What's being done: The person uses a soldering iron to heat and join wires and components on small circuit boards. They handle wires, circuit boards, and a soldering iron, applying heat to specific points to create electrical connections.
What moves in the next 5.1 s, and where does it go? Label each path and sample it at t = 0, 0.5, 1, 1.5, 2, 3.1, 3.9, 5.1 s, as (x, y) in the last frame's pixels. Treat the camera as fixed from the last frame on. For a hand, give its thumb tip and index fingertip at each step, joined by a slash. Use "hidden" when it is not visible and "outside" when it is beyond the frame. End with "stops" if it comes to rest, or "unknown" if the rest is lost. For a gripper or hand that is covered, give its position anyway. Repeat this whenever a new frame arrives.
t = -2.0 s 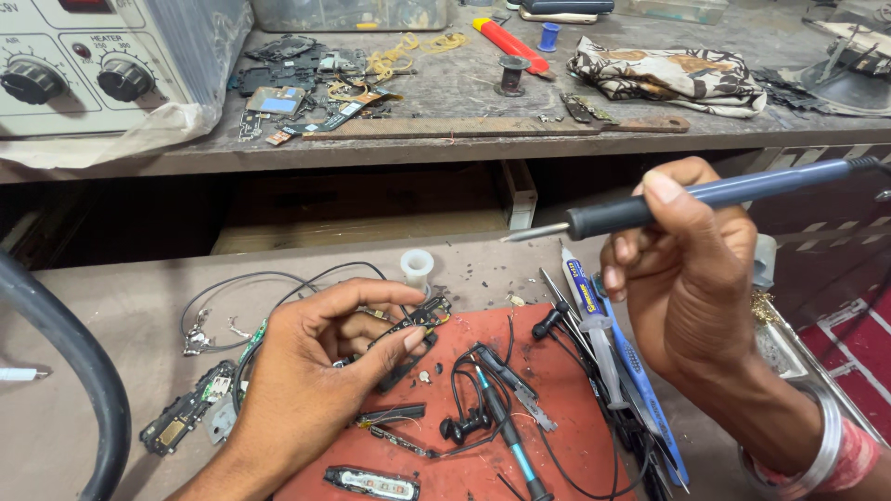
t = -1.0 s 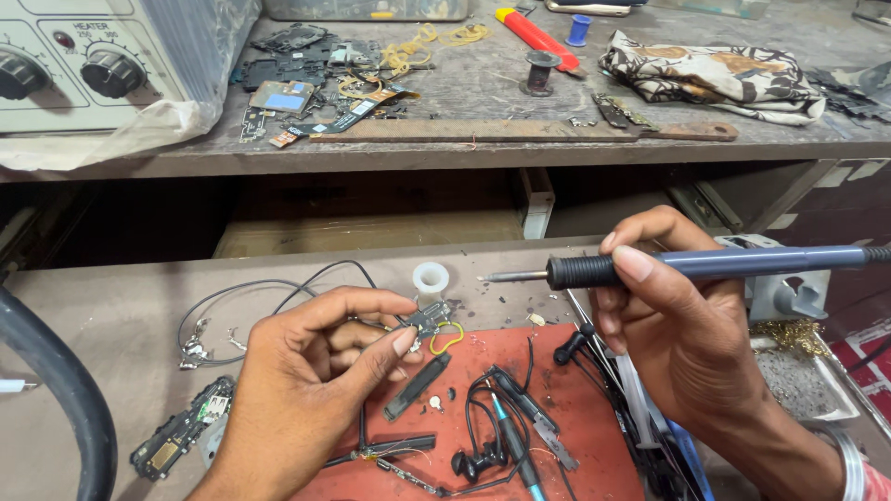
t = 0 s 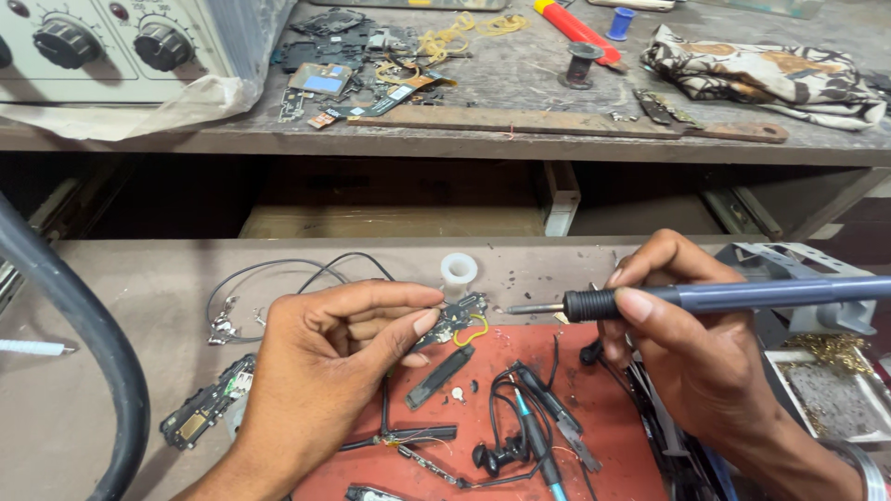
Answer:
blue soldering iron with black grip: (703, 298) (680, 325) (681, 319) (678, 318) (672, 319) (680, 316) (674, 317) (669, 315)
left hand: (422, 322)/(440, 298) (425, 325)/(439, 304) (419, 321)/(440, 303) (422, 342)/(439, 287) (422, 357)/(446, 289) (424, 336)/(438, 282) (430, 346)/(441, 279) (437, 359)/(448, 286)
right hand: (633, 302)/(628, 289) (606, 332)/(611, 313) (611, 322)/(614, 304) (618, 320)/(612, 301) (615, 319)/(608, 299) (611, 320)/(607, 300) (609, 319)/(605, 303) (607, 312)/(602, 298)

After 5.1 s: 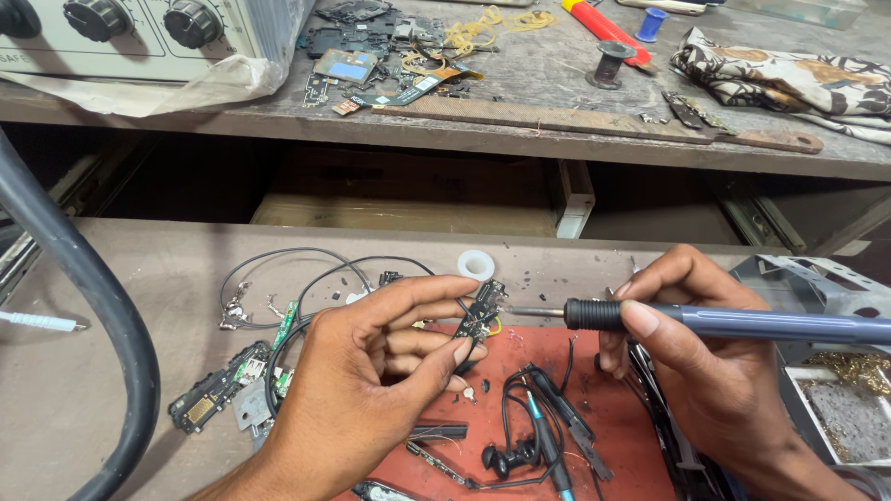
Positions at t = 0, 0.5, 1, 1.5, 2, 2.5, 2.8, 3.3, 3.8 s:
blue soldering iron with black grip: (703, 321) (706, 321) (705, 323) (696, 341) (691, 355) (688, 359) stops
right hand: (638, 315)/(632, 300) (637, 315)/(632, 303) (632, 320)/(631, 301) (618, 336)/(623, 305) (608, 353)/(616, 315) (607, 357)/(613, 321) stops

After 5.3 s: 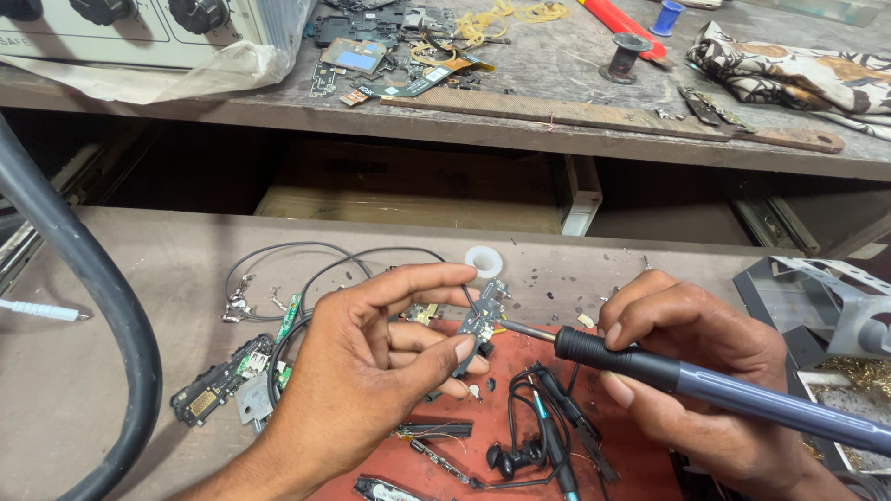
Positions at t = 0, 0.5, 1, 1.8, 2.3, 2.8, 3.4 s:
blue soldering iron with black grip: (699, 383) (705, 384) (705, 383) (710, 382) (704, 380) (701, 396) (696, 407)
small black circuit board with yellow wire: (482, 317) (482, 323) (474, 326) (473, 329) stops
left hand: (466, 346)/(478, 271) (460, 337)/(464, 283) (463, 350)/(465, 293) (456, 341)/(468, 309) (456, 339)/(464, 308) (459, 344)/(467, 310) (464, 346)/(470, 313)
right hand: (617, 385)/(615, 346) (626, 383)/(623, 341) (625, 385)/(624, 343) (636, 381)/(623, 338) (637, 376)/(625, 337) (621, 384)/(615, 350) (619, 397)/(614, 357)

